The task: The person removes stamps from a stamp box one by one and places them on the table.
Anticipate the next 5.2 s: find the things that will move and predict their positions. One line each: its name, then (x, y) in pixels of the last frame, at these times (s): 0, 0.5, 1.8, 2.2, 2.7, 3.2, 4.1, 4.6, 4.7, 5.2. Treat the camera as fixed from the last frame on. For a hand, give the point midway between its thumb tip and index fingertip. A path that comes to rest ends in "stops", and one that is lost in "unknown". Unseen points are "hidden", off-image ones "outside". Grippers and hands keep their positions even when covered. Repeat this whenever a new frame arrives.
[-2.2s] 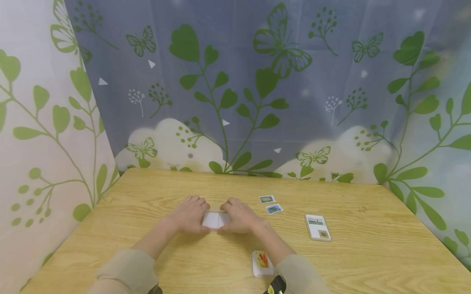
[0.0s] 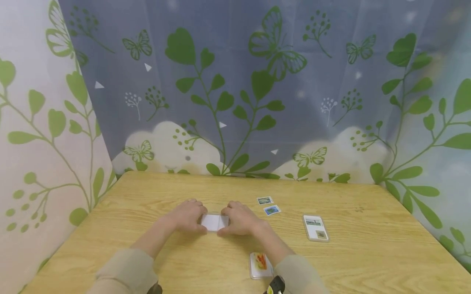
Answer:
left hand: (208, 220) (208, 220) (207, 221) (210, 219) (211, 219) (211, 220) (212, 219) (219, 215) (222, 214) (230, 214)
right hand: (220, 220) (221, 220) (221, 221) (222, 218) (222, 220) (222, 220) (222, 220) (235, 205) (238, 204) (254, 201)

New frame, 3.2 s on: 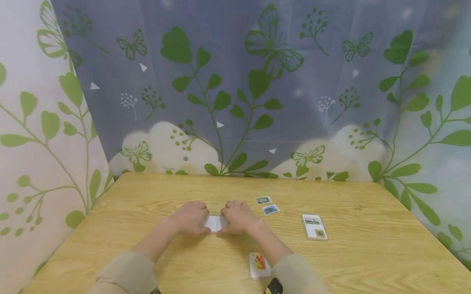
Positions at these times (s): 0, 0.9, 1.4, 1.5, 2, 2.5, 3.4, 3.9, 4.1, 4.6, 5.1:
left hand: (209, 221) (210, 220) (218, 215) (220, 214) (229, 214) (236, 219) (248, 250) (252, 256) stops
right hand: (220, 220) (220, 221) (233, 205) (236, 204) (252, 200) (257, 209) (270, 235) (267, 252) (266, 256) (264, 259) (262, 260)

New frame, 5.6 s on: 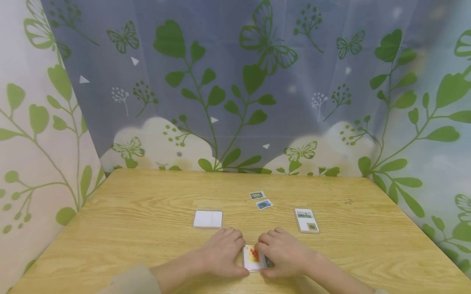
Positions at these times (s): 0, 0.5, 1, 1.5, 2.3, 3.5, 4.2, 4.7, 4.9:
blue-green landscape stamp: (269, 261) (269, 261) hidden hidden (267, 274) (268, 257) (265, 257) stops

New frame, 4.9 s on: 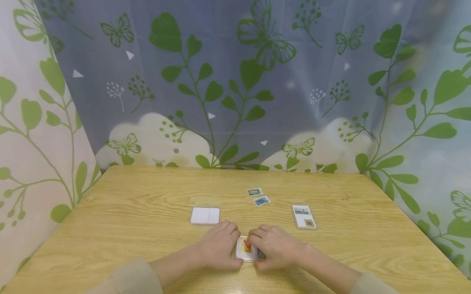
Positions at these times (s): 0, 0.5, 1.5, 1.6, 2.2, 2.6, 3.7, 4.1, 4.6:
clear plastic box lid: (252, 247) (251, 246) (251, 246) (251, 245) (251, 247) (250, 245) (255, 238) (263, 230) (269, 220)
right hand: (251, 247) (251, 248) (247, 243) (248, 243) (248, 245) (248, 244) (256, 236) (263, 224) (267, 215)

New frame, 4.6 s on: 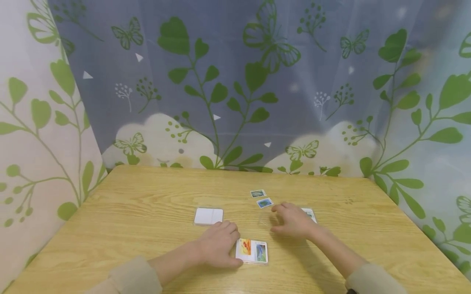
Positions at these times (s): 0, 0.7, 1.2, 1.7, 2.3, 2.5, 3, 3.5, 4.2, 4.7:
blue-green landscape stamp: (261, 252) (261, 252) (261, 252) (261, 252) (261, 252) (262, 252) (262, 252) (262, 252) (264, 251) (266, 226)
right hand: (270, 216) (267, 212) (266, 210) (265, 208) (260, 232) (261, 237) (262, 240) (262, 239) (264, 239) (273, 219)

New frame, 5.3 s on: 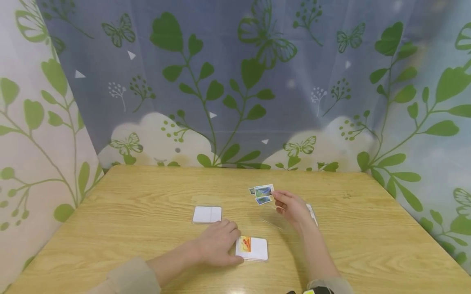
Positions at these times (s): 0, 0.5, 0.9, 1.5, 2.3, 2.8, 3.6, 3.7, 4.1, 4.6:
blue-green landscape stamp: (263, 192) (251, 185) (245, 186) (242, 195) stops
right hand: (270, 191) (257, 183) (252, 184) (250, 193) (252, 197) (251, 196) (256, 190) (256, 188) (257, 191) (257, 198)

